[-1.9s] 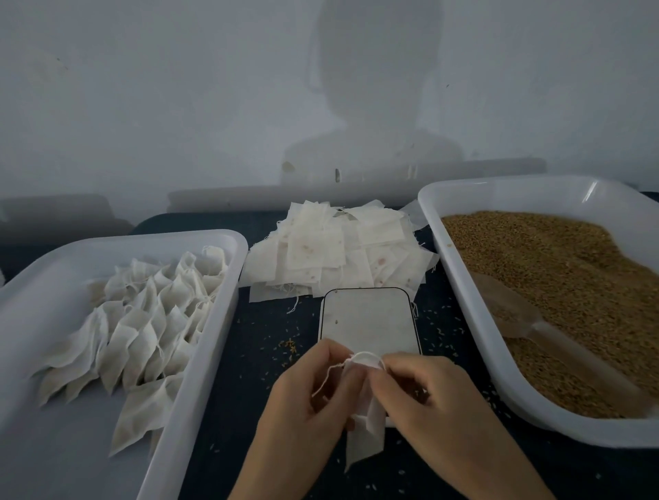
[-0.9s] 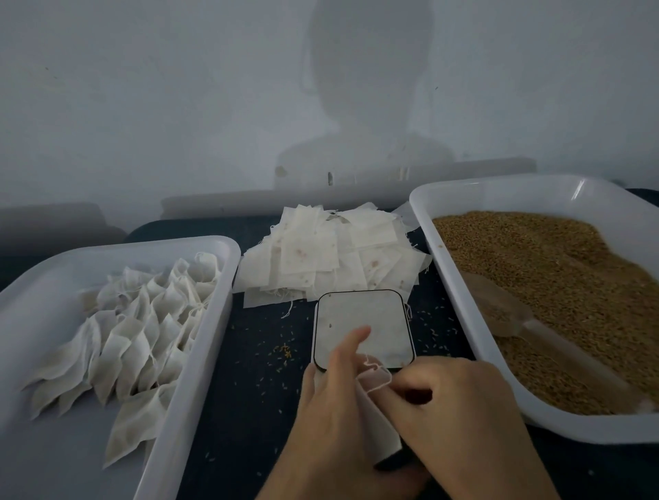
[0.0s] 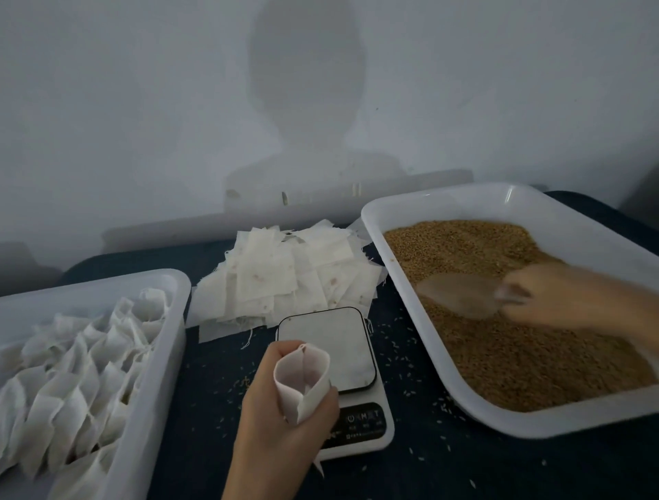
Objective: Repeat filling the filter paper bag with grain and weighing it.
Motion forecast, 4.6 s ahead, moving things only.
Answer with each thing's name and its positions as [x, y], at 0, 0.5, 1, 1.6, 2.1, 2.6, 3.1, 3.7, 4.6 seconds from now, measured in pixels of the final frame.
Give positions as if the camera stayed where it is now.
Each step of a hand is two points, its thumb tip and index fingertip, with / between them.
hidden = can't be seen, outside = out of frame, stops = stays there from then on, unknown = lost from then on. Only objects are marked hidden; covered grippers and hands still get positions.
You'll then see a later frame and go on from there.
clear plastic scoop: [494, 295] [477, 291] [518, 270] [417, 300] [425, 288] [421, 286] [423, 285] [422, 280] [444, 286]
white filter paper bag: [303, 387] [304, 381] [316, 336] [319, 338] [338, 343] [340, 341] [344, 340] [346, 339] [319, 324]
left hand: [334, 388]/[329, 369] [338, 384]/[330, 365] [343, 344]/[328, 315] [332, 352]/[321, 317] [344, 349]/[336, 318] [351, 351]/[340, 321] [352, 346]/[343, 317] [354, 346]/[345, 315] [346, 329]/[316, 294]
right hand: [496, 308]/[504, 311] [473, 297]/[477, 302] [506, 289]/[509, 282] [447, 323]/[403, 292] [432, 308]/[420, 296] [430, 305]/[417, 294] [431, 306]/[422, 294] [436, 301]/[420, 290] [463, 316]/[441, 305]

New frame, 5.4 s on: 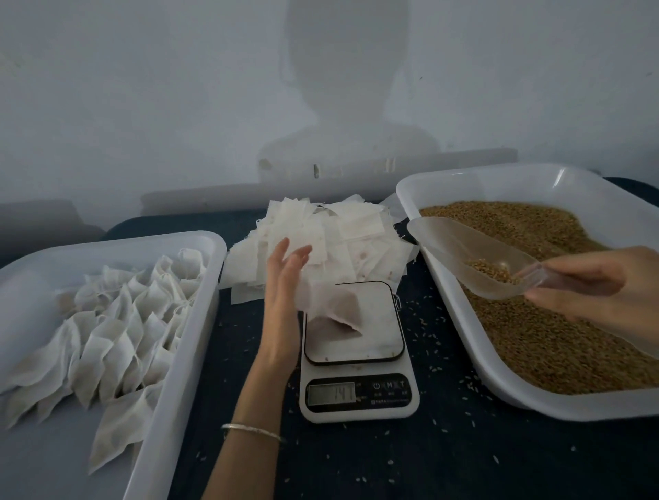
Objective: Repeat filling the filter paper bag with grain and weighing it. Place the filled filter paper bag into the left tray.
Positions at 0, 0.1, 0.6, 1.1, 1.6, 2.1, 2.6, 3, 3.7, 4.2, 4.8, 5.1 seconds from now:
clear plastic scoop: [518, 274] [516, 276] [504, 284] [508, 288] [521, 290] [498, 306] stops
white filter paper bag: [329, 306] [324, 309] [324, 309] [324, 309] [325, 311] [298, 311] [25, 388] [108, 422] [128, 373] stops
white filter paper bag: hidden hidden hidden hidden hidden hidden hidden hidden [319, 244] [322, 234] [348, 273] [365, 326]
white plastic tray of filled bags: [88, 368] [88, 368] [88, 368] [88, 368] [88, 368] [88, 368] [88, 368] [88, 368] [56, 392] [76, 359] [81, 357] [81, 357]
left hand: [303, 257]/[303, 229] [273, 264]/[293, 235] [244, 301]/[254, 285] [258, 306]/[263, 300] [287, 296]/[298, 311] [294, 277]/[281, 305] [17, 358]/outside [150, 397]/[131, 412] [215, 318]/[187, 329] [222, 292]/[196, 298] [364, 311]/[391, 311] [342, 305]/[374, 302]
right hand: [547, 302]/[510, 266] [542, 299]/[507, 268] [533, 307]/[498, 270] [527, 300]/[502, 274] [515, 306]/[519, 286] [496, 297]/[499, 254] [328, 263]/[325, 239] [306, 274]/[304, 240] [328, 240]/[329, 249] [331, 230]/[329, 236] [390, 269]/[368, 267] [390, 326]/[369, 332]

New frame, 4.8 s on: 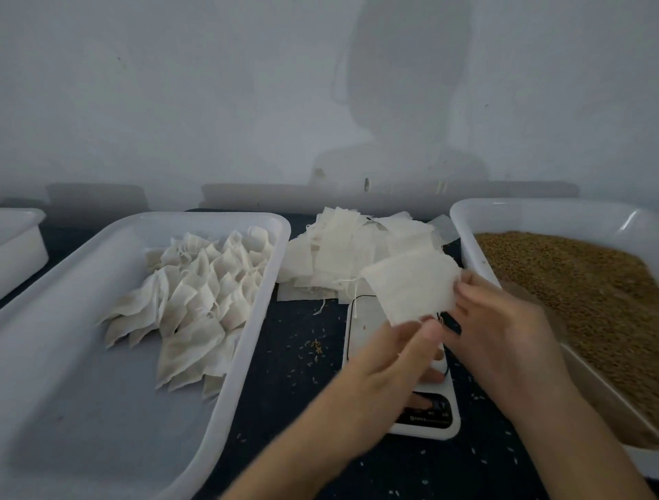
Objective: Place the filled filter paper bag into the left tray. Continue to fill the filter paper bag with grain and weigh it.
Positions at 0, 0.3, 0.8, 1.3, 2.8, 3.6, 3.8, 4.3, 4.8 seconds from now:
white filter paper bag: [412, 286] [418, 340] [429, 360] [397, 346] [404, 354] [399, 376] [399, 372] [428, 372] [500, 362]
left hand: [438, 323]/[452, 329] [400, 316]/[430, 318] [379, 318]/[414, 340] [389, 334]/[402, 339] [423, 340]/[404, 371] [385, 352]/[374, 365] [389, 357]/[386, 361] [452, 402]/[458, 347] [516, 378]/[515, 346]
right hand: [453, 288]/[428, 283] [442, 345]/[422, 347] [453, 333]/[465, 361] [419, 330]/[418, 315] [397, 375]/[404, 334] [404, 366]/[413, 370] [421, 402]/[397, 385] [423, 387]/[433, 394] [543, 372]/[570, 376]

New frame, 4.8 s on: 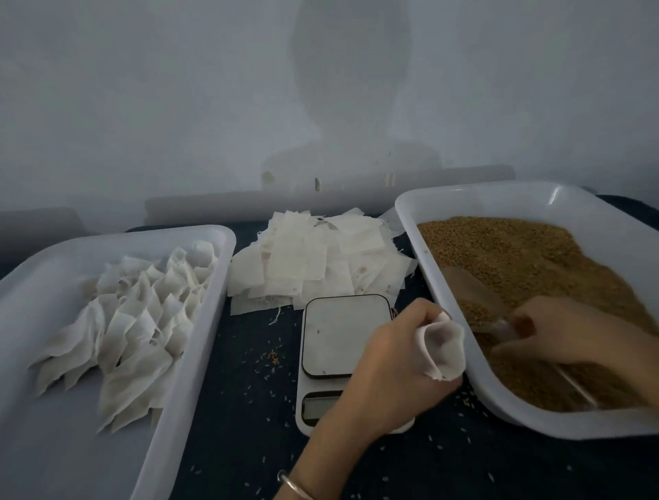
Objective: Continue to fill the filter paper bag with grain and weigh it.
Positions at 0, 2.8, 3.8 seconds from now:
clear plastic scoop: [496, 324] hidden [524, 310]
white filter paper bag: [442, 349] hidden [309, 328]

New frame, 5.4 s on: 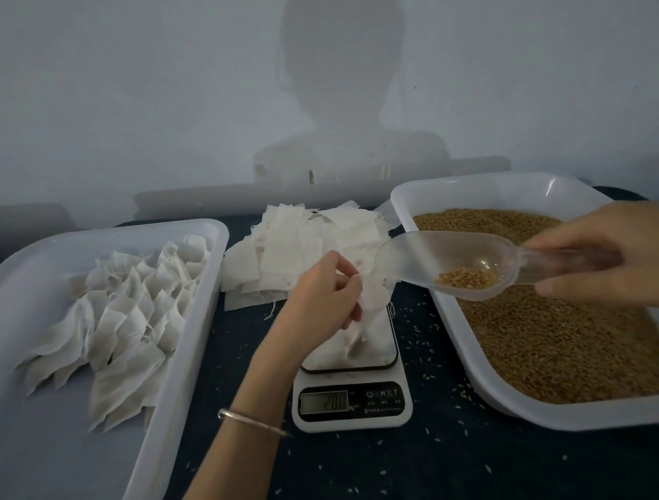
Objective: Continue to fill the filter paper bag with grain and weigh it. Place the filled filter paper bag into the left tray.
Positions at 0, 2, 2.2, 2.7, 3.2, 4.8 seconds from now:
clear plastic scoop: hidden [459, 247] [515, 245] [528, 286] [515, 300] [487, 319]
white filter paper bag: hidden [356, 312] [383, 327] [383, 327] [383, 327] [300, 291]

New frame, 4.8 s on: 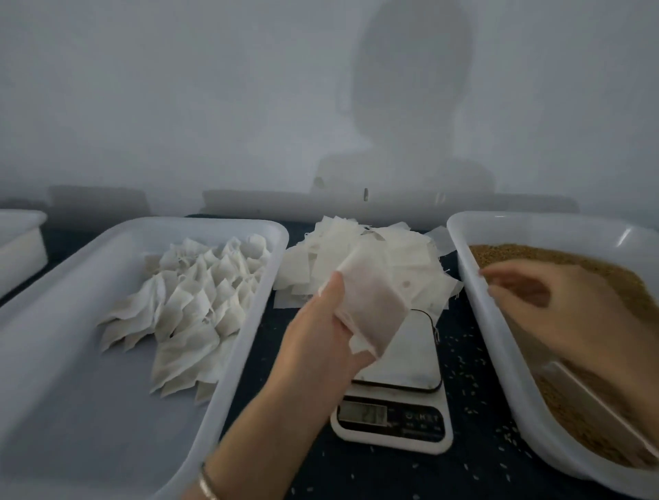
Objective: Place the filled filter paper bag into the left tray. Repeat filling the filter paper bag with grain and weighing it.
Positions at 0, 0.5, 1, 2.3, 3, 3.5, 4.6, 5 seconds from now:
white filter paper bag: [371, 299] [254, 329] [164, 352] [173, 351] stops
white filter paper bag: hidden hidden [362, 276] [390, 372] [389, 351] [401, 386] [410, 405] [495, 407]
right hand: [484, 292]/[468, 273] [373, 270]/[369, 252] [376, 279]/[374, 269] [434, 379]/[410, 378] [398, 383]/[388, 375] [414, 386]/[412, 371] [395, 400]/[377, 385] [545, 402]/[562, 401]

